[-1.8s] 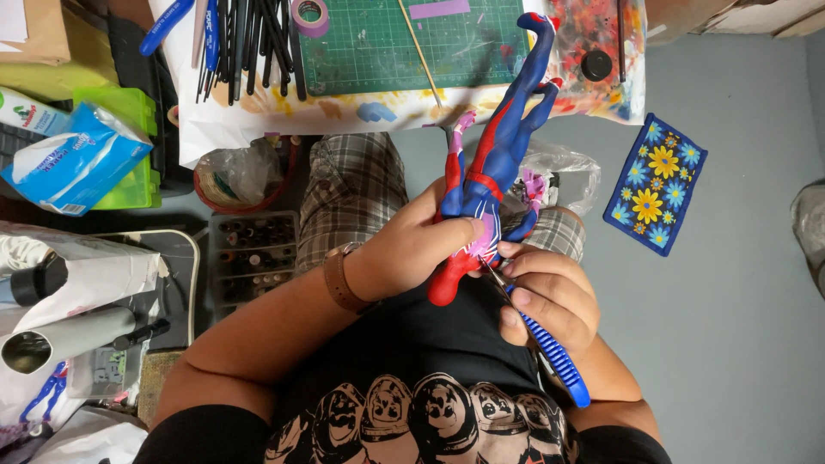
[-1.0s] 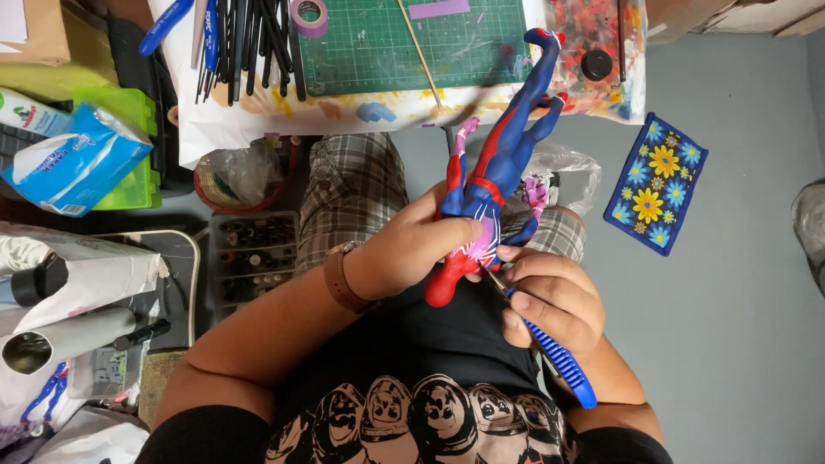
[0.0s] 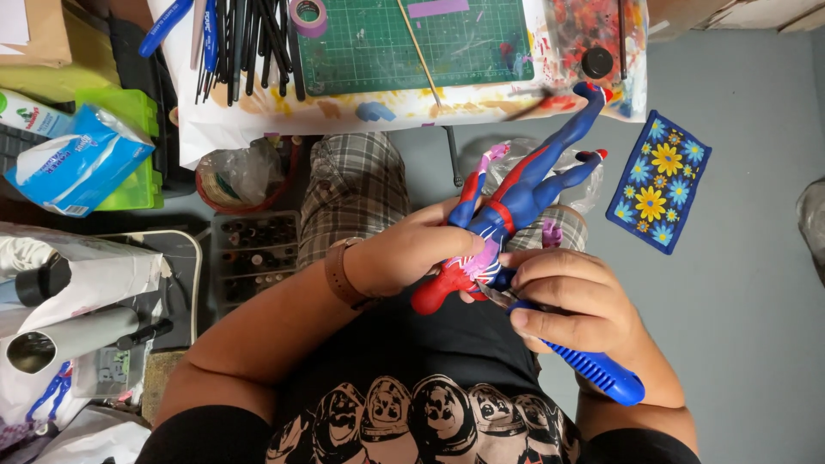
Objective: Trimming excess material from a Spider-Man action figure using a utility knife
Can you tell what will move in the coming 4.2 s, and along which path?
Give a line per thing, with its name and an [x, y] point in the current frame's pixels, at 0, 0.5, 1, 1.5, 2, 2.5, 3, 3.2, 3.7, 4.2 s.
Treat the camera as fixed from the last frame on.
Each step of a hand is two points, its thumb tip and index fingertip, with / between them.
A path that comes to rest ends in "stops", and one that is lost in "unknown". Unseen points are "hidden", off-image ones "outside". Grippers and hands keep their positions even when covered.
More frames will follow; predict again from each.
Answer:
Spider-Man action figure: [518, 201] [508, 181] [502, 168] [486, 146] [478, 145] [500, 166] stops
blue utility knife: [572, 352] [588, 325] [577, 322] [585, 309] [581, 278] [600, 321] [578, 320] [574, 320] stops
left hand: [476, 247]/[497, 233] [468, 239]/[490, 215] [472, 235]/[476, 216] [473, 224]/[483, 157] [473, 224]/[469, 146] [470, 237]/[480, 176] [468, 236]/[482, 198] [463, 234]/[478, 199] stops
right hand: [515, 323]/[510, 323] [551, 315]/[556, 281] [541, 303]/[551, 283] [555, 295]/[558, 270] [558, 270]/[555, 244] [554, 318]/[564, 289] [528, 309]/[537, 285] [524, 306]/[534, 285] [523, 305]/[532, 283] [521, 306]/[527, 288]

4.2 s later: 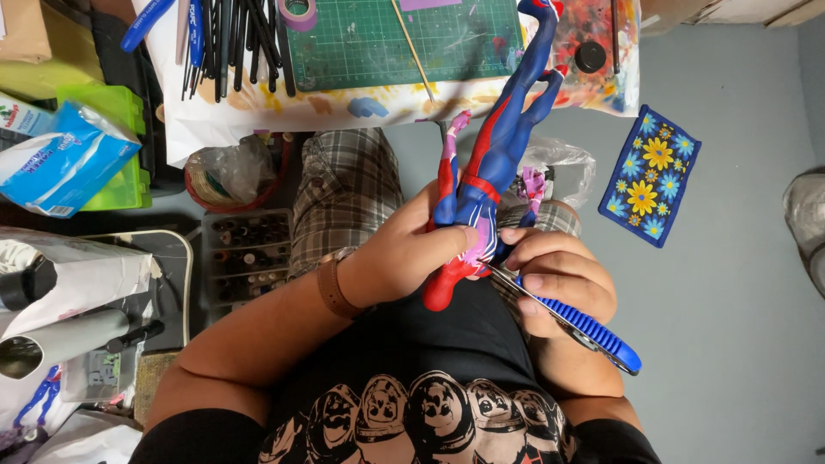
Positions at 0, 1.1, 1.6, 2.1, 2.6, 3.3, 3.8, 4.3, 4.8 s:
Spider-Man action figure: [494, 164] [511, 195] [510, 193] [503, 188] [504, 188] [501, 188] [505, 193] [510, 196] [513, 200]
blue utility knife: [570, 320] [602, 312] [595, 318] [589, 314] [587, 315] [585, 317] [591, 316] [597, 309] [589, 318]
left hand: [458, 229]/[471, 198] [471, 247]/[490, 220] [473, 245]/[491, 214] [474, 240]/[487, 205] [476, 236]/[488, 203] [478, 233]/[487, 207] [479, 235]/[491, 210] [476, 244]/[493, 210] [471, 246]/[494, 220]
right hand: [519, 304]/[525, 285] [529, 301]/[522, 294] [531, 304]/[529, 291] [523, 296]/[522, 281] [520, 291]/[518, 280] [522, 289]/[519, 278] [525, 294]/[523, 284] [537, 298]/[535, 279] [522, 306]/[523, 289]

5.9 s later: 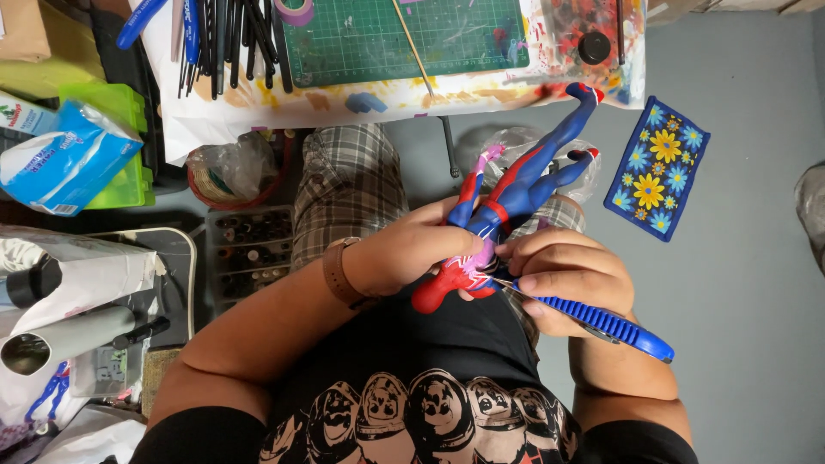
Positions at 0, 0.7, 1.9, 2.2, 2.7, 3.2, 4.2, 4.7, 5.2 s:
blue utility knife: [590, 318] [598, 313] [593, 310] [595, 308] [597, 306] [601, 307] [595, 308] [596, 306] [599, 299]
left hand: [472, 242]/[492, 217] [479, 248]/[500, 221] [475, 246]/[494, 222] [478, 248]/[497, 226] [482, 249]/[499, 228] [482, 247]/[503, 231] [471, 250]/[494, 233] stops

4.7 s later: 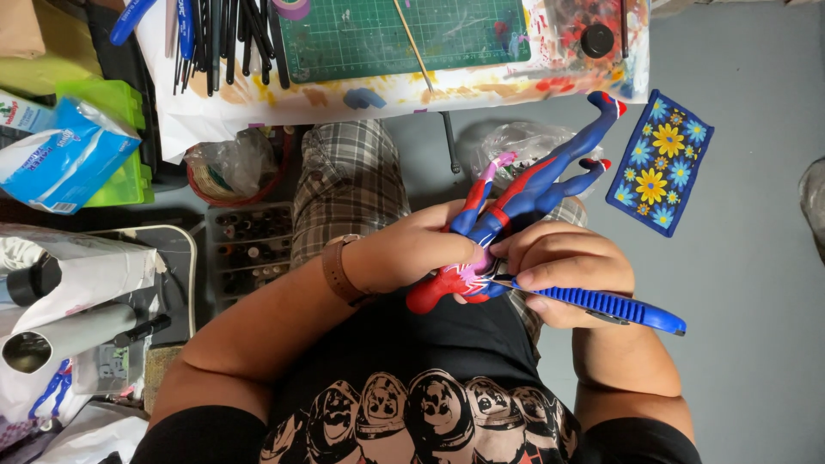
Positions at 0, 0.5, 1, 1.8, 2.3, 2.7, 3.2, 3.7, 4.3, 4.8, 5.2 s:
Spider-Man action figure: [520, 204] [520, 206] [522, 208] [508, 169] [484, 141] [473, 135] [475, 138] [487, 144] [519, 205] stops
blue utility knife: [599, 304] [602, 298] [605, 295] [652, 283] [605, 266] [589, 258] [587, 254] [602, 258] [577, 321] [567, 322] [564, 320]
left hand: [467, 248]/[489, 233] [471, 248]/[493, 236] [471, 251]/[493, 241] [479, 247]/[499, 154] [469, 231]/[479, 128] [462, 220]/[468, 135] [462, 219]/[466, 136] [468, 227]/[477, 138] [471, 245]/[503, 197] [469, 249]/[499, 205] [475, 252]/[504, 205]
right hand: [526, 302]/[518, 286] [529, 301]/[520, 284] [534, 300]/[523, 288] [623, 280]/[619, 241] [578, 259]/[573, 230] [562, 245]/[557, 220] [557, 238]/[551, 213] [567, 241]/[565, 216] [514, 320]/[525, 304] [507, 322]/[513, 305] [505, 317]/[511, 303]

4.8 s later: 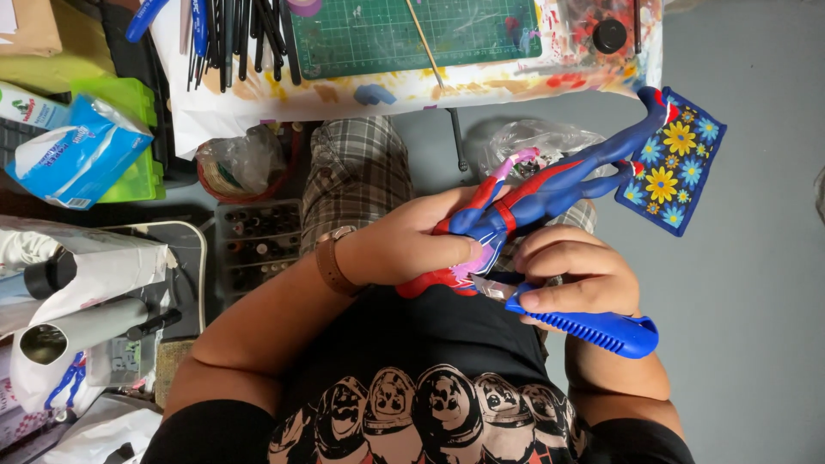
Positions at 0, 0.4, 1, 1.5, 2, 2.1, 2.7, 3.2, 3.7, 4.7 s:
Spider-Man action figure: [526, 204] [527, 204] [528, 208] [531, 207] [491, 135] [485, 129] [481, 132] [479, 132] [478, 130] [474, 125]
blue utility knife: [574, 320] [571, 318] [578, 312] [589, 309] [595, 313] [585, 314] [566, 301] [558, 298] stops
left hand: [476, 246]/[506, 202] [481, 248]/[511, 202] [476, 255]/[509, 209] [476, 251]/[508, 208] [489, 232]/[487, 114] [488, 231]/[483, 114] [486, 231]/[469, 118] [486, 229]/[471, 114] [484, 224]/[463, 111] [486, 215]/[461, 104]
right hand: [513, 319]/[519, 303] [511, 314]/[517, 300] [517, 316]/[517, 301] [526, 313]/[527, 296] [555, 287]/[571, 256] [545, 290]/[562, 259] [523, 271]/[537, 243] stops

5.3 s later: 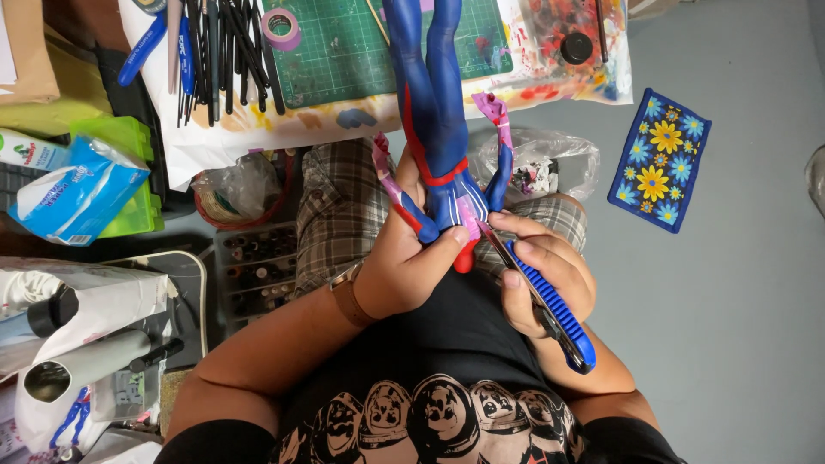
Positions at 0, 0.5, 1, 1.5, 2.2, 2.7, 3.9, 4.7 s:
Spider-Man action figure: [438, 143] [432, 142] [426, 141] [405, 138] [401, 134] [433, 142] [466, 166] [504, 178]
blue utility knife: [543, 299] [542, 302] [542, 306] [527, 299] [539, 297] [597, 257] [582, 274] [530, 313]
left hand: [464, 225]/[426, 126] [465, 225]/[420, 132] [463, 225]/[414, 134] [452, 215]/[389, 139] [457, 211]/[388, 136] [463, 226]/[422, 137] [471, 246]/[460, 149] [470, 245]/[484, 161]
right hand: [510, 273]/[517, 248] [510, 277]/[518, 251] [509, 284]/[519, 254] [498, 273]/[512, 245] [504, 270]/[523, 245] [567, 242]/[574, 215] [538, 259]/[548, 225] [495, 300]/[509, 286]

